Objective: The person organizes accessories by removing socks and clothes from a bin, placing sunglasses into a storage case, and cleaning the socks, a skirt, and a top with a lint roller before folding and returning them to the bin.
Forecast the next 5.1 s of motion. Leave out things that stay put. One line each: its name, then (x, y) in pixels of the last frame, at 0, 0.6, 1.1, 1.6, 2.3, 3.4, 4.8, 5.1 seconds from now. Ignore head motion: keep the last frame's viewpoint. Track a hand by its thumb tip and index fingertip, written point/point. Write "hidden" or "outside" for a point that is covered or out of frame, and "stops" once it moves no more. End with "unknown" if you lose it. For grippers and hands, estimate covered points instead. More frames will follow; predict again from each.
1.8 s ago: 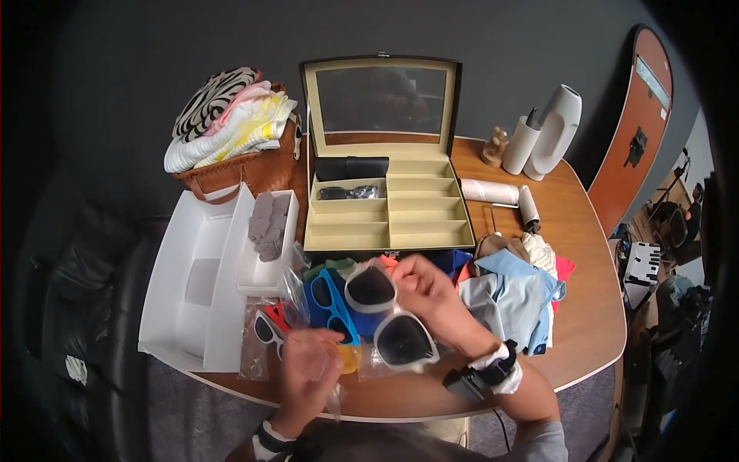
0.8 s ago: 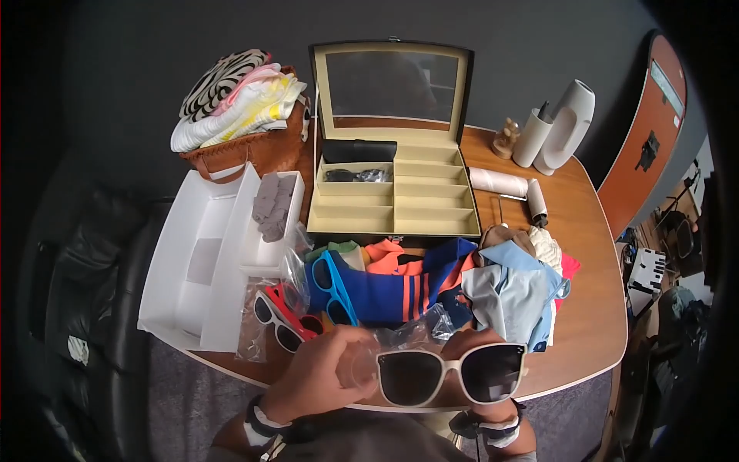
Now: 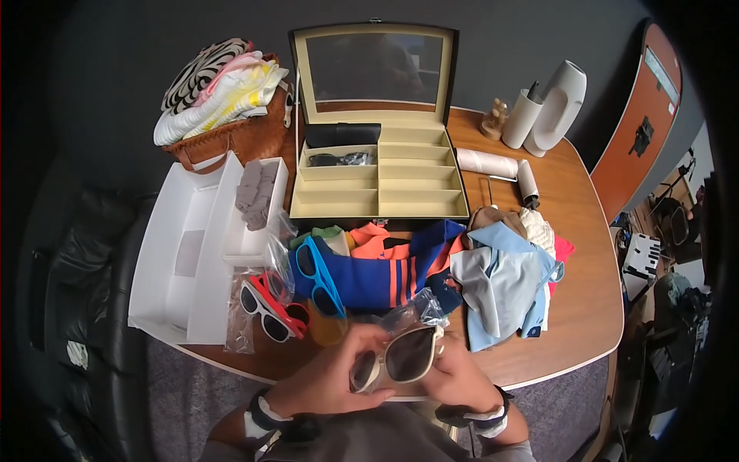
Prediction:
cream-framed sunglasses: (393, 358) (370, 358) (380, 374) (388, 366) (383, 359) (343, 175) (335, 182) (335, 182)
clear plastic sleeve: (368, 372) (365, 365) (377, 375) (386, 366) (384, 357) (348, 176) (344, 181) (344, 181)
left hand: (390, 396)/(384, 333) (388, 401)/(393, 346) (393, 390)/(378, 337) (403, 393)/(390, 331) (409, 383)/(388, 323) (326, 179)/(330, 160) (305, 277)/(340, 259) (356, 318)/(380, 277)
right hand: (406, 360)/(395, 350) (378, 363)/(375, 355) (382, 371)/(393, 370) (405, 359)/(406, 358) (406, 363)/(413, 364) (385, 177)/(382, 171) (436, 315)/(433, 301) (460, 332)/(460, 318)

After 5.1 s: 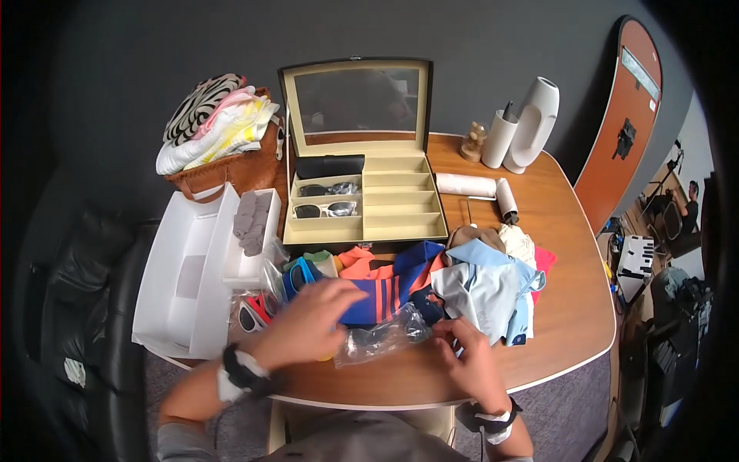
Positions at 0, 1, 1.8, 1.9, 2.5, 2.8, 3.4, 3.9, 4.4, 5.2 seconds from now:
blue-framed sunglasses: (306, 280) (306, 280) (306, 280) (306, 280) (296, 295) (307, 294) (362, 331) (352, 359) (336, 378) (343, 378)
clear plastic sleeve: (383, 337) (365, 362) (346, 368) (342, 368) (266, 359) (259, 357) (295, 365) (332, 372) (338, 383) (349, 381)
left hand: (343, 331)/(364, 293) (355, 379)/(387, 343) (346, 388)/(375, 352) (344, 388)/(369, 355) (278, 367)/(280, 338) (280, 368)/(276, 328) (322, 383)/(296, 337) (350, 397)/(328, 349) (358, 409)/(349, 361) (373, 419)/(364, 348)
right hand: (440, 341)/(440, 328) (395, 344)/(391, 338) (367, 367)/(364, 355) (361, 366)/(357, 352) (332, 331)/(311, 302) (331, 327)/(319, 301) (401, 322)/(391, 315) (373, 366)/(366, 349) (357, 383)/(354, 351) (370, 382)/(362, 374)

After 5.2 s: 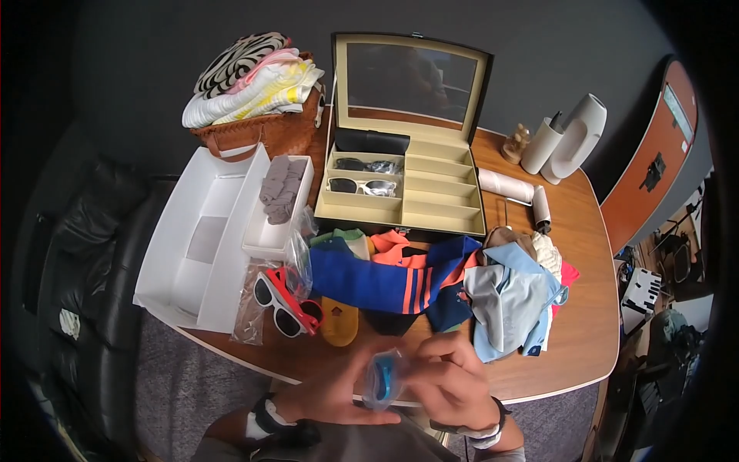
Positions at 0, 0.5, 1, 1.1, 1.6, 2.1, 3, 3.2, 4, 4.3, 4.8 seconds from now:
blue-framed sunglasses: (382, 377) (377, 341) (365, 196) (362, 198) (361, 211) stops
red-framed sunglasses: (293, 299) (293, 299) (293, 299) (293, 299) (293, 299) (293, 299) (293, 299) (293, 299) (293, 299) (293, 299) (274, 292)
clear plastic sleeve: (382, 378) (383, 344) (370, 200) (367, 201) (366, 212) stops
clear plastic sleeve: (299, 255) (299, 255) hidden hidden hidden (304, 271) (322, 320) (326, 324) (368, 360) (312, 347) (249, 325)
left hand: (397, 419)/(398, 342) (376, 356)/(371, 327) (338, 200)/(344, 184) (338, 199)/(341, 187) (338, 208)/(340, 200) (288, 275)/(287, 262) (322, 299)/(317, 277) (352, 333)/(333, 296) (382, 377)/(379, 332) (330, 345)/(310, 312) (259, 316)/(234, 290)
right hand: (405, 380)/(402, 373) (411, 334)/(405, 325) (407, 203)/(400, 195) (399, 204)/(393, 198) (390, 208)/(390, 208) (369, 279)/(368, 273) (358, 396)/(356, 388) (379, 369)/(382, 365) (381, 351)/(394, 351) (362, 326)/(367, 327) (305, 327)/(294, 300)

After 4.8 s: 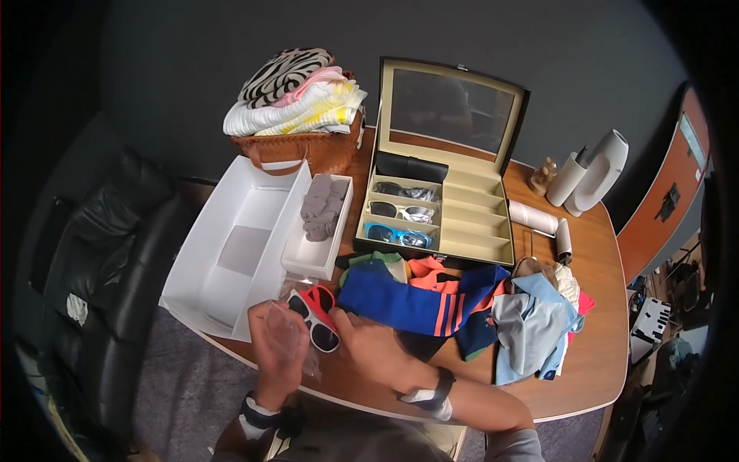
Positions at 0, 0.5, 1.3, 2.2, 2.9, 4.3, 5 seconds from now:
red-framed sunglasses: (322, 310) (417, 323) (478, 374) (429, 386) (460, 372) (478, 222) (473, 225)
clear plastic sleeve: (289, 340) (338, 351) (402, 381) (421, 385) (461, 370) (482, 223) (476, 225)
left hand: (307, 333)/(282, 305) (361, 356)/(346, 322) (412, 401)/(412, 353) (432, 414)/(434, 357) (447, 417)/(463, 350) (456, 217)/(459, 211) (427, 263)/(426, 232)
right hand: (342, 344)/(334, 318) (446, 357)/(431, 341) (495, 365)/(490, 357) (440, 395)/(442, 372) (492, 368)/(490, 365) (502, 230)/(498, 225) (490, 242)/(487, 230)

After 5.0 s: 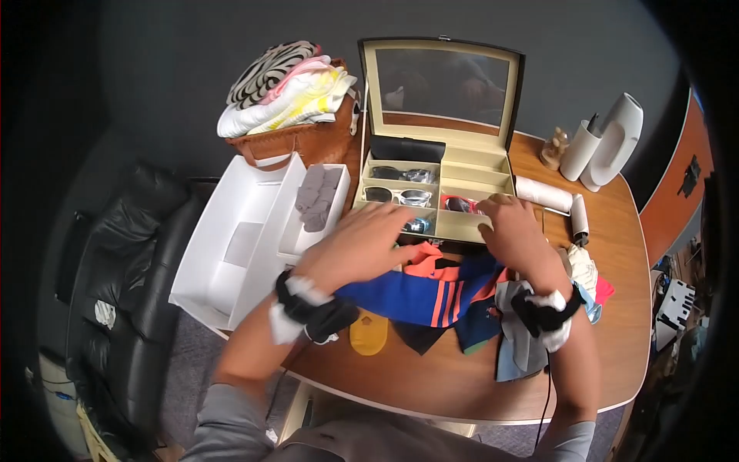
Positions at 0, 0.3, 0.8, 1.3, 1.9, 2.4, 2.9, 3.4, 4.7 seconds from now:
white-framed sunglasses: (328, 338) (311, 326) (382, 353) (456, 364) (463, 364) (456, 383) (472, 376) (461, 378) (397, 383)
clear plastic sleeve: (282, 311) (282, 311) (282, 311) (292, 295) (301, 310) (363, 334) (394, 376) (416, 383) (400, 383)
left hand: (411, 251)/(410, 217) (301, 324)/(316, 302) (366, 341)/(370, 330) (298, 301)/(285, 279) (309, 307)/(305, 301) (365, 342)/(359, 338) (388, 383)/(391, 385) (408, 393)/(412, 359) (420, 405)/(428, 338)
right hand: (487, 224)/(484, 211) (441, 384)/(430, 353) (416, 378)/(421, 347) (469, 364)/(467, 353) (477, 361)/(475, 351) (469, 374)/(470, 365) (489, 368)/(492, 357) (476, 373)/(477, 366) (415, 400)/(413, 385)

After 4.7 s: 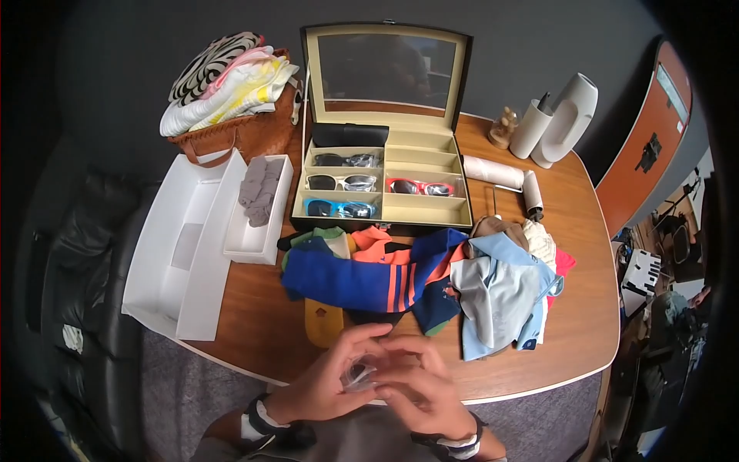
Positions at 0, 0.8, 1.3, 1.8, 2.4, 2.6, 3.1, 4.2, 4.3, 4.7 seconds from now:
white-framed sunglasses: (359, 374) (372, 366) (374, 351) (386, 333) (432, 201) (430, 205) stops
clear plastic sleeve: (360, 374) (396, 364) (388, 351) (392, 334) (433, 203) (431, 208) (431, 212) stops
left hand: (387, 395)/(384, 324) (366, 372)/(370, 341) (355, 356)/(361, 318) (340, 325)/(347, 301) (399, 198)/(398, 188) (399, 201)/(400, 194) (405, 213)/(408, 198) (401, 245)/(411, 209) (400, 246)/(410, 210) (396, 273)/(404, 239)
right hand: (381, 390)/(376, 376) (417, 359)/(416, 335) (433, 336)/(427, 334) (443, 320)/(439, 318) (474, 201)/(470, 195) (469, 201)/(467, 196) (458, 211)/(456, 212) (451, 229)/(450, 231) (449, 228)/(449, 231) (445, 176)/(444, 175)

